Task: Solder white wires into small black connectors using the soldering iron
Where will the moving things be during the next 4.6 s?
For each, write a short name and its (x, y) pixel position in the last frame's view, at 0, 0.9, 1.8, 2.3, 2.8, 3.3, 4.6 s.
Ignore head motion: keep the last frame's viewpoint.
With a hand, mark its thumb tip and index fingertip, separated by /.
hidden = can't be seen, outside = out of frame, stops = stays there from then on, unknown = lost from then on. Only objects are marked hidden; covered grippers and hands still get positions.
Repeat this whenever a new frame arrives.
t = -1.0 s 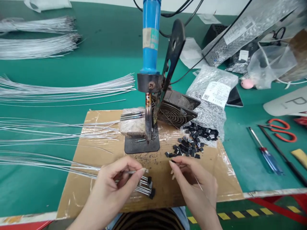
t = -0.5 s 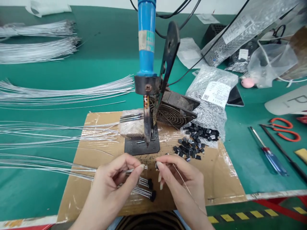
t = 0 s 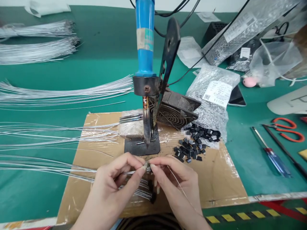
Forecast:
thin solder wire: (179, 185) (170, 165) (171, 176) (171, 174) (171, 174) (172, 175) (169, 179)
small black connector: (149, 168) (150, 162) (150, 149) stops
small set of white wires: (73, 167) (71, 166) (70, 157) (69, 156) (69, 156) (67, 156) (64, 156)
left hand: (145, 168)/(144, 177) (145, 162)/(142, 168) (144, 151)/(142, 156) (144, 147)/(144, 151) (144, 147)/(144, 151) (143, 147)/(144, 151) (143, 149)/(144, 154)
right hand: (152, 167)/(148, 167) (178, 162)/(172, 144) (160, 162)/(163, 171) (160, 160)/(164, 169) (160, 161)/(164, 170) (159, 161)/(164, 170) (158, 161)/(160, 169)

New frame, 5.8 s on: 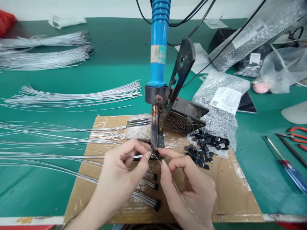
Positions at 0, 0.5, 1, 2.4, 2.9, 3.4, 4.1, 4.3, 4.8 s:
thin solder wire: (176, 187) (176, 187) (175, 187) (175, 187) (175, 188) (175, 188) (179, 187) (187, 185) (229, 171)
small black connector: (156, 154) (156, 154) (156, 154) (156, 155) (156, 155) (156, 155) (155, 157) (154, 168) (153, 178)
small set of white wires: (77, 158) (76, 158) (74, 158) (75, 158) (72, 158) (73, 159) (71, 161) (70, 163) (28, 166)
left hand: (150, 153)/(151, 159) (151, 154)/(151, 160) (151, 154)/(151, 158) (150, 156)/(150, 161) (150, 155)/(150, 161) (150, 156)/(150, 161) (147, 159)/(148, 165) (146, 173)/(148, 179) (134, 188)/(145, 181)
right hand: (165, 167)/(167, 176) (164, 166)/(166, 174) (164, 167)/(166, 174) (163, 164)/(164, 173) (163, 165)/(163, 171) (162, 163)/(162, 170) (167, 163)/(169, 171) (190, 157)/(190, 161) (243, 166)/(213, 158)

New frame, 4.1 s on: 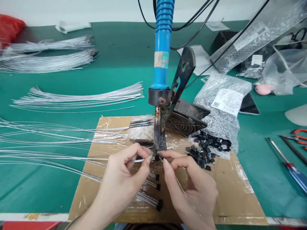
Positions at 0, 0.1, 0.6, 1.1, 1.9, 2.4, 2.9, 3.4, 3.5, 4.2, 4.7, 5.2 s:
thin solder wire: (181, 186) (189, 185) (230, 172) (225, 170) (217, 169) (217, 174) (164, 191) (168, 203) (169, 205) (166, 207) (164, 217) (168, 205)
small black connector: (157, 157) (156, 168) (149, 179) stops
left hand: (150, 159)/(150, 164) (149, 172)/(151, 178) (136, 187)/(147, 180) (85, 154)/(92, 146) (107, 152)/(109, 151) (96, 165)/(110, 158) (104, 202)/(127, 186) (92, 192)/(103, 184) (85, 179)/(92, 173) (97, 166)/(100, 168) (83, 164)/(90, 160) (83, 166)/(89, 163)
right hand: (169, 163)/(171, 170) (191, 157)/(192, 162) (245, 168)/(214, 159) (240, 165)/(211, 162) (222, 161)/(209, 164) (224, 168)/(204, 165) (143, 186)/(144, 197) (146, 201)/(153, 216) (146, 206)/(152, 220) (148, 191)/(147, 202) (147, 199)/(144, 209) (150, 189)/(148, 198)

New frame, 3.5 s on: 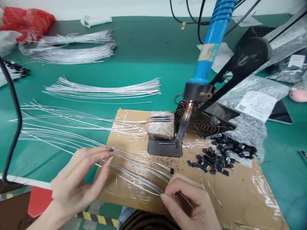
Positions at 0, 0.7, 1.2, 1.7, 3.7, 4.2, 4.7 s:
thin solder wire: (186, 200) (182, 201) (180, 209) (184, 200) (185, 198) (234, 181) (224, 197)
small set of white wires: hidden hidden hidden hidden (97, 157) (104, 159) (104, 160)
left hand: (108, 162)/(115, 158) (115, 153)/(118, 155) (104, 149)/(110, 146) (104, 150)/(110, 149) (154, 184)/(159, 192) (160, 176)/(160, 184) (163, 175)/(163, 182)
right hand: (162, 196)/(168, 210) (163, 183)/(163, 193) (162, 191)/(161, 199) (165, 181)/(164, 190) (163, 184)/(164, 195) (254, 179)/(217, 179) (192, 161)/(188, 160)

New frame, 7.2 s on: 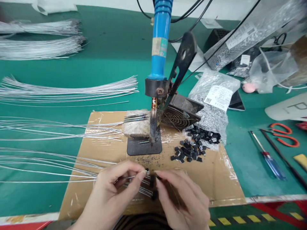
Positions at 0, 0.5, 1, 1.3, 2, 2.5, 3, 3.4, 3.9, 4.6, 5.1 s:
thin solder wire: (177, 197) (185, 186) (185, 188) (182, 189) (180, 187) (174, 165) (178, 184) (177, 179) (178, 176) stops
small black connector: (155, 174) (163, 170) (157, 172) (153, 170) (152, 169) (153, 164) (153, 154) (153, 148) (154, 146) stops
small set of white wires: (71, 181) (72, 179) (72, 178) (74, 177) (76, 174) (77, 170) (78, 163) (79, 158) (78, 156) stops
left hand: (143, 171)/(145, 180) (143, 169)/(142, 176) (144, 171)/(142, 179) (145, 172)/(144, 179) (145, 172)/(144, 180) (146, 163)/(146, 171) (146, 155)/(147, 162) (145, 148)/(147, 154) stops
right hand: (163, 182)/(159, 175) (166, 172)/(163, 167) (162, 172)/(157, 170) (157, 175)/(153, 171) (156, 172)/(151, 170) (179, 167)/(175, 169) (165, 164)/(169, 175) (162, 161)/(167, 169) (164, 158)/(168, 167) stops

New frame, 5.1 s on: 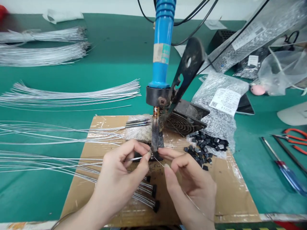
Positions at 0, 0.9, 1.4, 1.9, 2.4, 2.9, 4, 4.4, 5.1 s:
thin solder wire: (183, 190) (180, 191) (179, 192) (180, 193) (178, 193) (178, 193) (177, 194) stops
small set of white wires: (77, 166) (75, 166) (74, 166) (73, 166) (71, 166) stops
right hand: (166, 167)/(171, 179) (164, 169)/(168, 179) (164, 170)/(168, 178) (164, 171)/(167, 179) (162, 171)/(166, 179) (164, 171)/(166, 179) (163, 170)/(164, 177) stops

